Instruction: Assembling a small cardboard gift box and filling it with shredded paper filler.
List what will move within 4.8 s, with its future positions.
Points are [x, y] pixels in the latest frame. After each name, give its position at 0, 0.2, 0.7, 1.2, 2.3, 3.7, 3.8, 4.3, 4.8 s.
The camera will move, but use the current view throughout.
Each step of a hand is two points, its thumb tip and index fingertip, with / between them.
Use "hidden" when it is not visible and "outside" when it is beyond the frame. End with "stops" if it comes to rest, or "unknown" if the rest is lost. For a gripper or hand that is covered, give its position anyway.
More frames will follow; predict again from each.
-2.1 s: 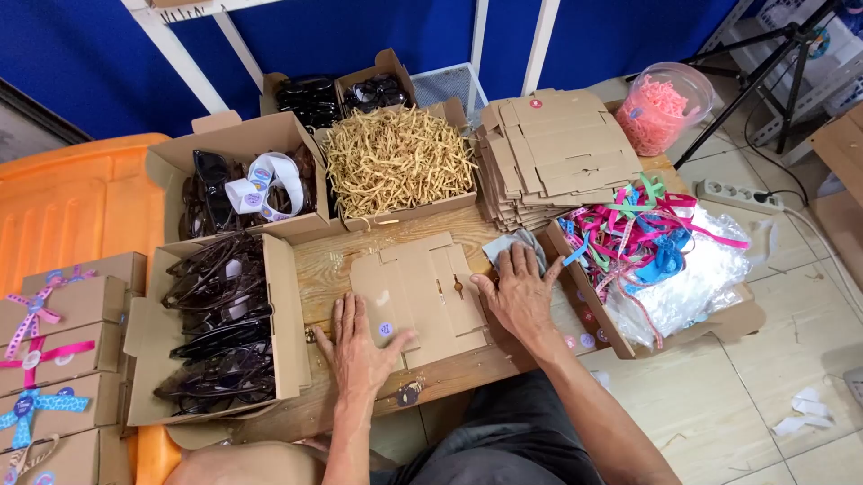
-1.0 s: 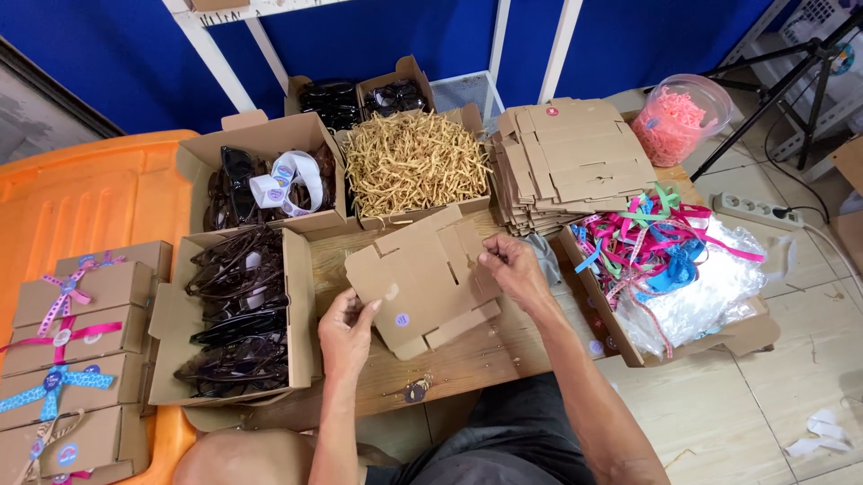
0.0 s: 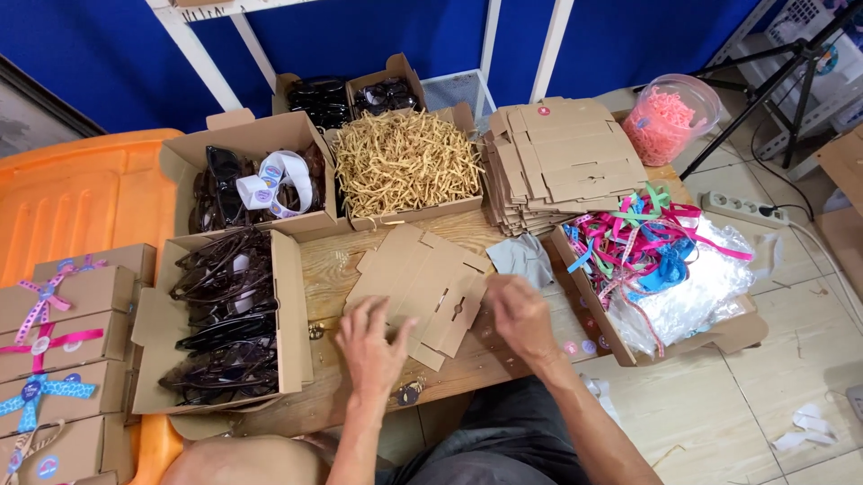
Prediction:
flat brown cardboard box blank: [418, 292] [417, 292] [435, 321] [416, 300] [422, 303] [433, 304] stops
small light grey cloth: [520, 261] [518, 258] [488, 269] [464, 270] [408, 252] [396, 268] [401, 272] [397, 269] [430, 283]
left hand: [416, 319]/[392, 300] [430, 332]/[399, 307] [439, 346]/[414, 330] [403, 326]/[398, 303] [429, 339]/[398, 307] [432, 346]/[388, 305] stops
right hand: [490, 291]/[494, 298] [507, 274]/[513, 261] [486, 278]/[483, 268] [428, 323]/[448, 280] [377, 298]/[390, 247] [385, 318]/[382, 275] [391, 329]/[387, 279] [381, 325]/[379, 273] [409, 336]/[413, 285]

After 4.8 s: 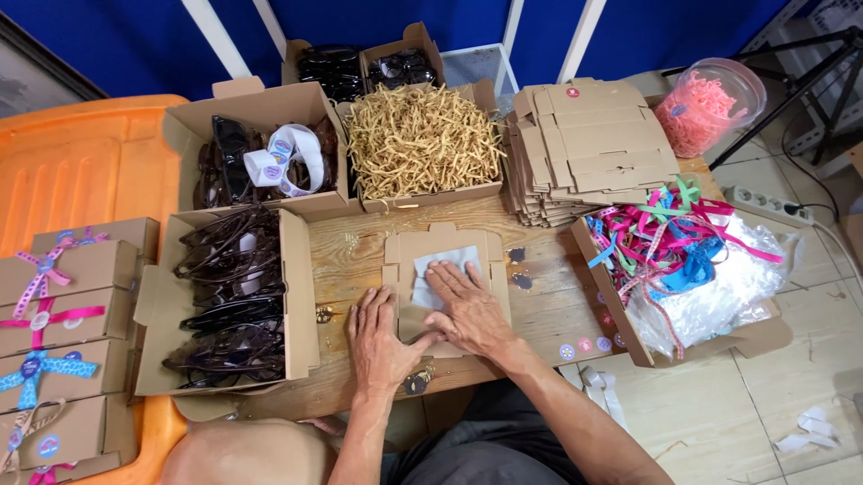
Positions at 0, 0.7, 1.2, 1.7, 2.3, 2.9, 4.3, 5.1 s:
small light grey cloth: [446, 275] [494, 254] [504, 260] [442, 244] [461, 251] [428, 262] [419, 258] [500, 264]
right hand: [419, 326]/[425, 273] [455, 277]/[476, 235] [459, 286]/[490, 244] [397, 279]/[422, 228] [416, 284]/[436, 233] [392, 304]/[400, 254] [384, 304]/[391, 252] [458, 293]/[479, 250]

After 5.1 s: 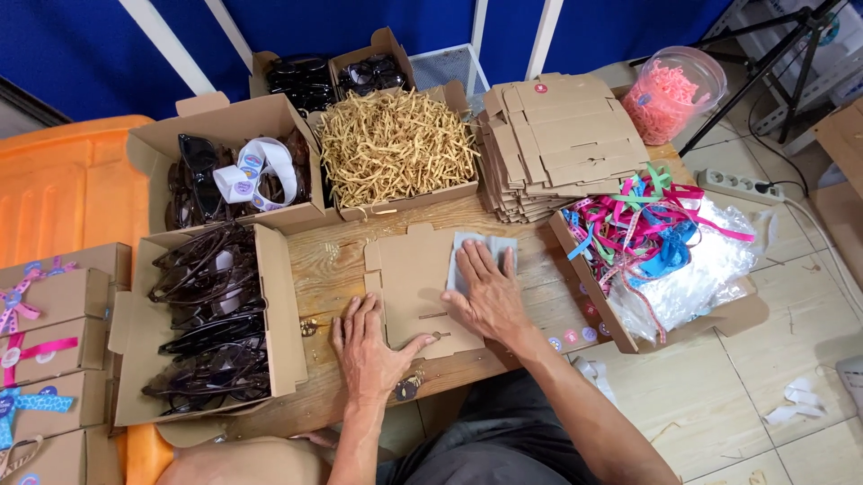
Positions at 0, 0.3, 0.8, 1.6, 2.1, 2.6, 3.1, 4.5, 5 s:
flat brown cardboard box blank: [429, 292] [429, 293] [429, 293] [430, 292] [431, 291] [430, 292] [430, 292] [429, 293] [441, 309]
small light grey cloth: [481, 263] [468, 249] [430, 270] [407, 274] [406, 269] [433, 266] [453, 254] [428, 243] [479, 266]
left hand: [434, 339]/[379, 304] [434, 337]/[380, 307] [426, 334]/[379, 305] [410, 333]/[377, 302] [417, 331]/[377, 301] [430, 335]/[378, 313] [434, 338]/[379, 306] [432, 340]/[381, 306] [408, 321]/[360, 291]
right hand: [441, 295]/[460, 250] [423, 281]/[448, 231] [397, 326]/[402, 265] [369, 324]/[381, 271] [371, 309]/[381, 261] [398, 300]/[408, 251] [414, 285]/[433, 236] [397, 289]/[397, 232] [430, 301]/[467, 249]

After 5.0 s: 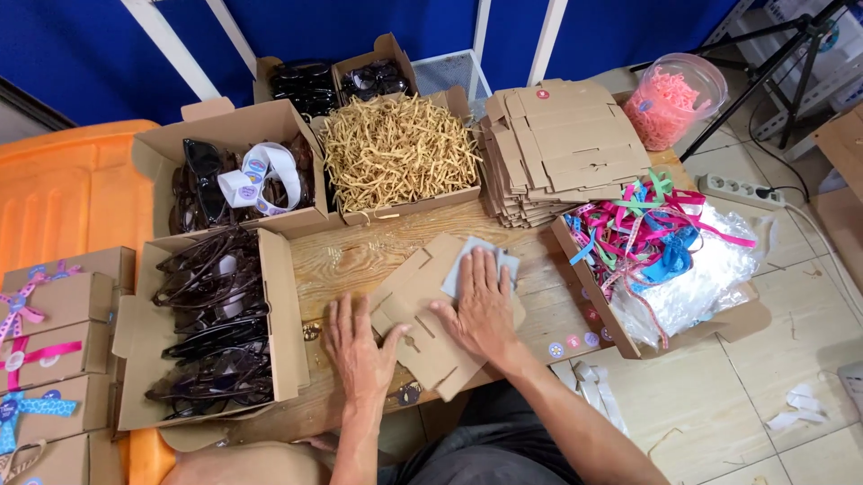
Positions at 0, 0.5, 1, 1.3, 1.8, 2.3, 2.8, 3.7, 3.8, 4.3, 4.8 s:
flat brown cardboard box blank: [442, 314] [439, 302] [439, 291] stops
small light grey cloth: [480, 271] [476, 288] [477, 297] [456, 263] [445, 277] [433, 284] [413, 278] [394, 252] [398, 258] [407, 247] [429, 262]
left hand: [409, 326]/[361, 296] [427, 332]/[388, 303] [422, 325]/[387, 295] [432, 338]/[388, 296] [431, 338]/[382, 296] [422, 338]/[383, 296] [424, 338]/[381, 296] [433, 337]/[377, 299] [433, 338]/[376, 302] [434, 335]/[380, 295] [434, 337]/[381, 296]
right hand: [431, 306]/[469, 254] [432, 337]/[454, 274] [438, 350]/[455, 287] [418, 303]/[428, 249] [411, 322]/[416, 266] [403, 335]/[405, 276] [391, 332]/[386, 278] [358, 287]/[366, 238] [363, 301]/[369, 248] [372, 274]/[380, 230] [391, 296]/[405, 245]

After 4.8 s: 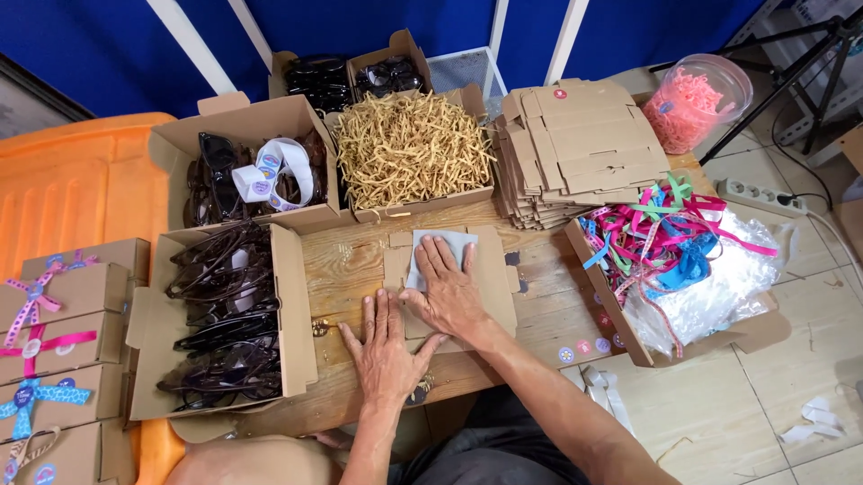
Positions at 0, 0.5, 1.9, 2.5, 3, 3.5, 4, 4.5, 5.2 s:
small light grey cloth: [441, 261] [458, 267] [477, 262] [478, 266] [468, 271] [456, 298] [445, 306] [423, 284] [410, 293]
left hand: [444, 337]/[392, 295] [444, 339]/[395, 295] [445, 337]/[396, 295] [442, 343]/[397, 294] [439, 344]/[389, 297] [428, 345]/[386, 297] [423, 354]/[379, 299] [431, 349]/[380, 298] [420, 348]/[367, 301]
right hand: [402, 295]/[418, 244] [417, 302]/[434, 252] [435, 292]/[456, 244] [435, 294]/[456, 246] [426, 306]/[444, 252] [417, 343]/[429, 282] [410, 359]/[417, 297] [391, 336]/[392, 274] [385, 351]/[381, 291]

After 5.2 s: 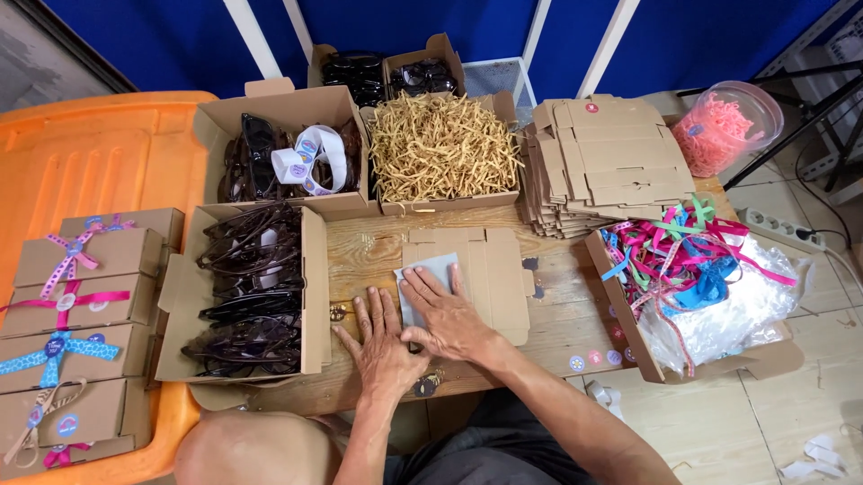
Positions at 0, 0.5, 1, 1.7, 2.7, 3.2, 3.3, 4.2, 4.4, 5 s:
flat brown cardboard box blank: [465, 288] [465, 286] [465, 289] [467, 288] [467, 287] [465, 289] [465, 290] [456, 302] stops
small light grey cloth: [429, 286] [423, 290] [429, 261] [453, 246] [464, 270] [511, 251] [509, 240] [474, 297] [477, 251] [476, 249]
left hand: [431, 342]/[384, 290] [434, 349]/[384, 292] [444, 346]/[387, 292] [448, 339]/[403, 288] [446, 336]/[405, 287] [449, 342]/[406, 288] [449, 342]/[406, 289] [440, 328]/[395, 298] [436, 325]/[397, 292] [436, 332]/[401, 298]
right hand: [401, 339]/[400, 281] [399, 345]/[394, 297] [392, 310]/[398, 262] [412, 266]/[428, 219] [417, 312]/[437, 257] [465, 277]/[492, 231] [464, 263]/[491, 218] [437, 352]/[443, 285] [436, 282]/[450, 228] [421, 281]/[455, 225]

